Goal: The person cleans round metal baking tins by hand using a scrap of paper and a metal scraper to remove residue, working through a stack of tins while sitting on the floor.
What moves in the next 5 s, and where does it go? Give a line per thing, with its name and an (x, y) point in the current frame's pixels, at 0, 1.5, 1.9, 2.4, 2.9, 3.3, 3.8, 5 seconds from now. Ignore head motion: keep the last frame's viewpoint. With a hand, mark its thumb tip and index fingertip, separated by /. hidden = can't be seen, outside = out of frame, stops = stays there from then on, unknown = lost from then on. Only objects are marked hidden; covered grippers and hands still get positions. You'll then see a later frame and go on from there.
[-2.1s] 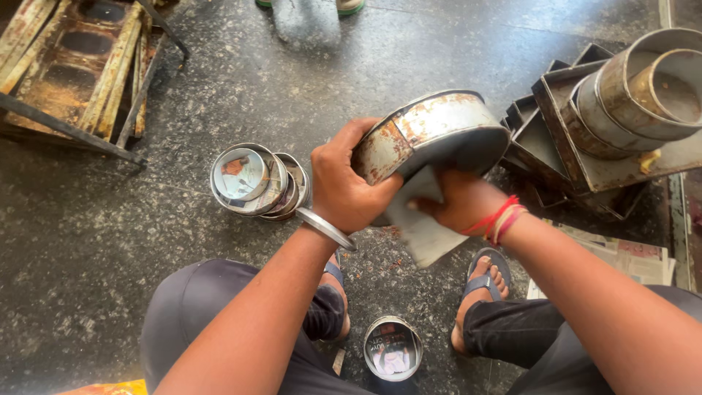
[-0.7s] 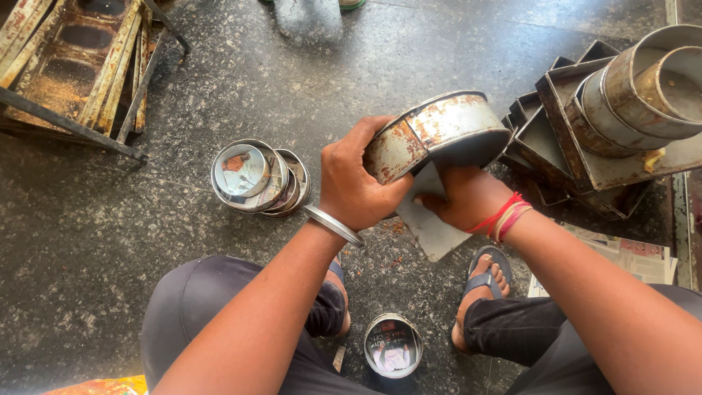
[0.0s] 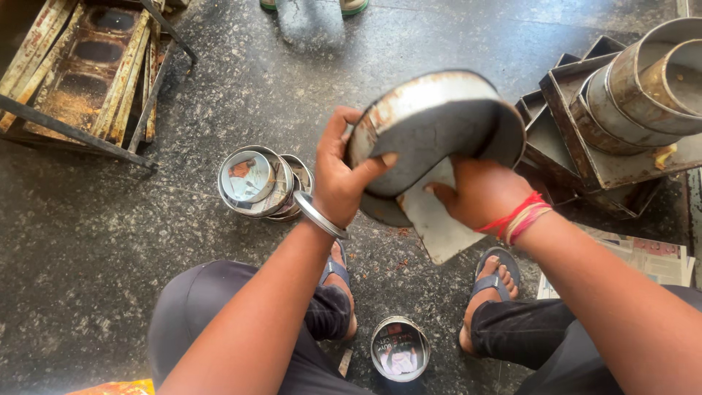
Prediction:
large rusty round baking tin: (434, 145) (443, 142) (453, 154) (437, 194) (453, 181) (459, 202) (447, 220) (455, 184)
flat square metal scraper: (444, 214) (425, 222) (433, 230) (456, 159) (426, 180) (407, 213) (394, 250) (423, 184)
left hand: (390, 158)/(370, 127) (419, 168)/(391, 133) (441, 189)/(407, 151) (388, 140)/(403, 136) (400, 150)/(409, 132) (398, 142)/(421, 127) (408, 162)/(429, 147) (409, 199)/(401, 134)
right hand: (440, 191)/(461, 176) (408, 198)/(408, 169) (423, 196)/(421, 171) (466, 157)/(477, 128) (427, 182)/(435, 151) (421, 223)/(419, 199) (432, 260)/(411, 245) (427, 180)/(430, 160)

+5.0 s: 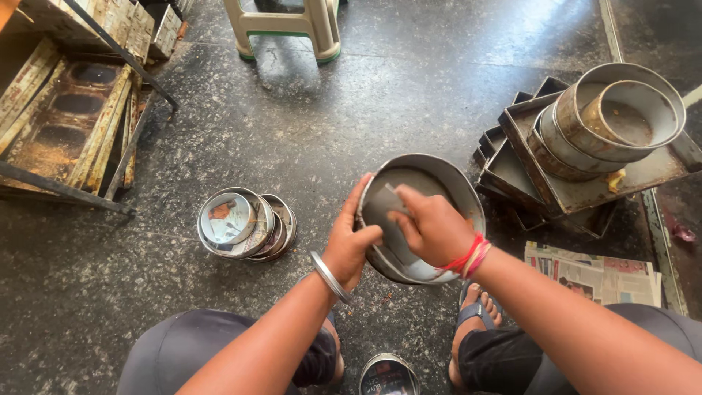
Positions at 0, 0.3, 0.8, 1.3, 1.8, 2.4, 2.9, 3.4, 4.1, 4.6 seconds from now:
large rusty round baking tin: (421, 218) (428, 210) (431, 207) (439, 221) (442, 247) (440, 271) (426, 227) (435, 247) (432, 257) (425, 269)
flat square metal scraper: (393, 219) (434, 177) (435, 181) (424, 204) (422, 192) (398, 221) (438, 186) (417, 192) (394, 211) (399, 210)
left hand: (380, 235)/(370, 175) (384, 232)/(377, 165) (387, 234)/(377, 165) (383, 237)/(381, 170) (391, 243)/(397, 190) (391, 250)/(404, 207) (372, 216)/(380, 173) (382, 231)/(394, 189) (385, 225)/(403, 198) (375, 224)/(394, 217)
right hand: (396, 216)/(398, 197) (437, 165)/(450, 144) (439, 165)/(453, 159) (429, 189)/(439, 170) (428, 194)/(443, 188) (408, 228)/(412, 214) (436, 175)/(440, 167) (423, 189)/(426, 179) (404, 216)/(404, 204) (406, 207)/(411, 198)

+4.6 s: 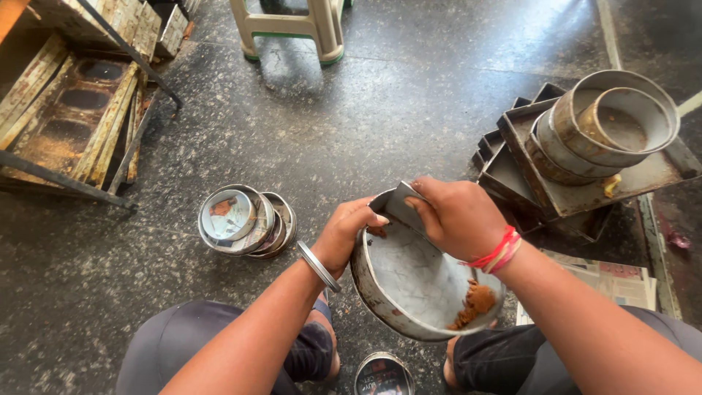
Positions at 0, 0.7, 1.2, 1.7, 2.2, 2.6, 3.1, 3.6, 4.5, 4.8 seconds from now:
large rusty round baking tin: (428, 264) (436, 279) (436, 304) (448, 204) (442, 216) (433, 195) (442, 165) (436, 186) (432, 170) (434, 170)
flat square metal scraper: (404, 205) (404, 216) (399, 235) (420, 216) (411, 234) (397, 245) (407, 235) (408, 239) (405, 239) (398, 236)
left hand: (379, 219)/(398, 213) (376, 192)/(396, 199) (390, 198)/(420, 225) (373, 196)/(380, 158) (379, 193)/(388, 182) (330, 176)/(371, 168) (347, 193)/(383, 181) (381, 186)/(382, 165) (373, 193)/(372, 161) (381, 191)/(374, 161)
right hand: (410, 202)/(416, 194) (409, 213)/(411, 202) (405, 230)/(394, 210) (429, 185)/(435, 178) (403, 215)/(408, 186) (391, 225)/(392, 221) (397, 213)/(398, 200) (406, 222)/(418, 192) (393, 218)/(395, 201) (393, 211)/(394, 191)

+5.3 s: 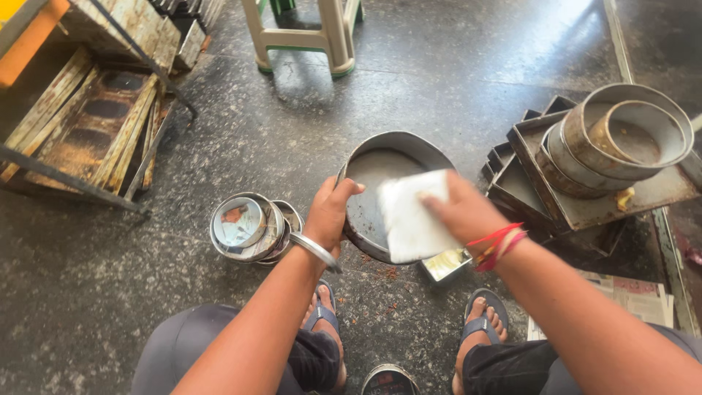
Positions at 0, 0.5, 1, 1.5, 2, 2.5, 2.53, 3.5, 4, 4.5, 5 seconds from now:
large rusty round baking tin: (399, 197) (405, 237) (378, 211) (384, 207) (396, 224) (401, 226) (404, 226) (346, 162) (333, 154) (347, 181) (352, 188)
flat square metal scraper: (420, 216) (386, 210) (388, 215) (373, 217) (372, 230) (358, 223) (362, 234) (431, 136) (442, 141) (508, 87) (457, 98)
left hand: (358, 183)/(361, 181) (370, 207)/(380, 175) (336, 187)/(342, 155) (339, 185)/(356, 140) (373, 193)/(384, 158) (367, 181)/(385, 156) (369, 183)/(387, 157) (314, 184)/(311, 150) (313, 161)/(309, 143) (319, 179)/(328, 166) (332, 191)/(336, 181)
right hand: (423, 199)/(424, 190) (391, 220)/(391, 196) (402, 204)/(397, 201) (393, 219)/(384, 202) (389, 241)/(388, 208) (402, 242)/(375, 222) (403, 252)/(374, 233) (463, 130)/(459, 122) (466, 132)/(462, 118) (491, 98)/(490, 87) (517, 91)/(518, 66)

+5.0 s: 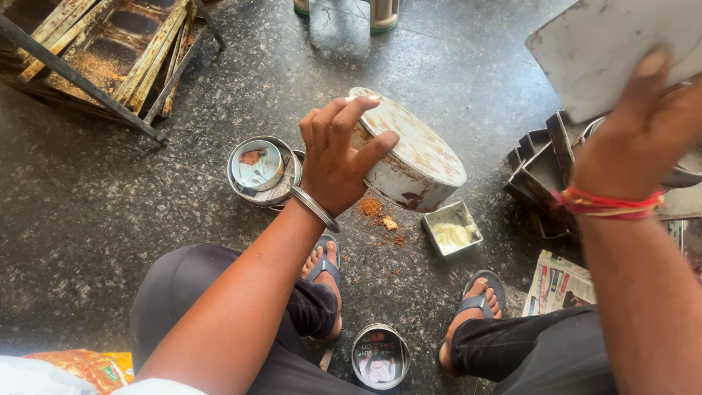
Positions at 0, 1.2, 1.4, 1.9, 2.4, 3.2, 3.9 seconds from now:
large rusty round baking tin: (407, 150) (394, 232) (402, 216) (393, 233) (396, 231) (484, 207) (479, 210)
flat square metal scraper: (614, 53) (407, 315) stops
small square tin of butter: (452, 229) (452, 229) (452, 229) (449, 168) (441, 183) hidden hidden
left hand: (384, 149)/(394, 139) (394, 205)/(389, 163) (395, 199)/(392, 157) (383, 221)/(389, 183) (385, 217)/(391, 182) (452, 173)/(443, 156) (466, 170)/(445, 144)
right hand: (633, 73)/(639, 46) (453, 301)/(448, 294) (467, 257)/(465, 231) (468, 244)/(455, 209) (465, 248)/(463, 236) (554, 171)/(553, 131) (464, 205)/(457, 177)

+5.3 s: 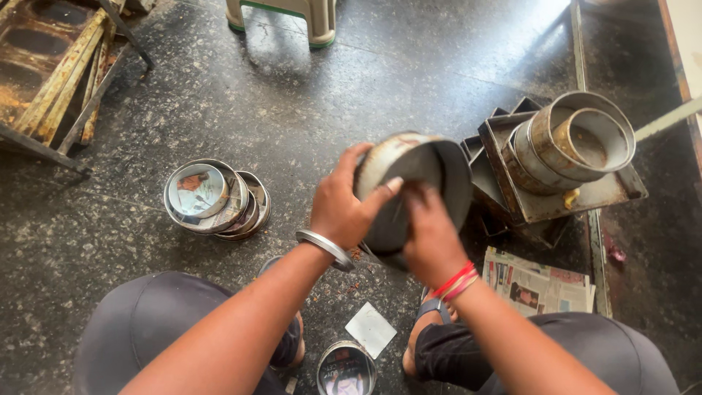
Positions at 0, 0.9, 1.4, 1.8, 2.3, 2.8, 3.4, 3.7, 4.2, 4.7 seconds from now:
large rusty round baking tin: (414, 199) (413, 192) (407, 188) (402, 184) (405, 188) (410, 184) (411, 194) (399, 184) (412, 190) (423, 215)
left hand: (395, 183)/(371, 145) (384, 176)/(357, 143) (382, 172)/(351, 143) (381, 168)/(348, 139) (396, 184)/(356, 142) (395, 182)/(360, 144) (402, 192)/(364, 150) (389, 177)/(350, 146) (398, 176)/(371, 136) (411, 186)/(384, 157)
right hand: (417, 231)/(405, 186) (443, 211)/(429, 170) (418, 208)/(414, 176) (380, 236)/(384, 204) (405, 207)/(420, 173) (428, 193)/(436, 166) (425, 196)/(432, 170) (388, 237)/(381, 210) (416, 211)/(399, 205) (384, 238)/(375, 223)

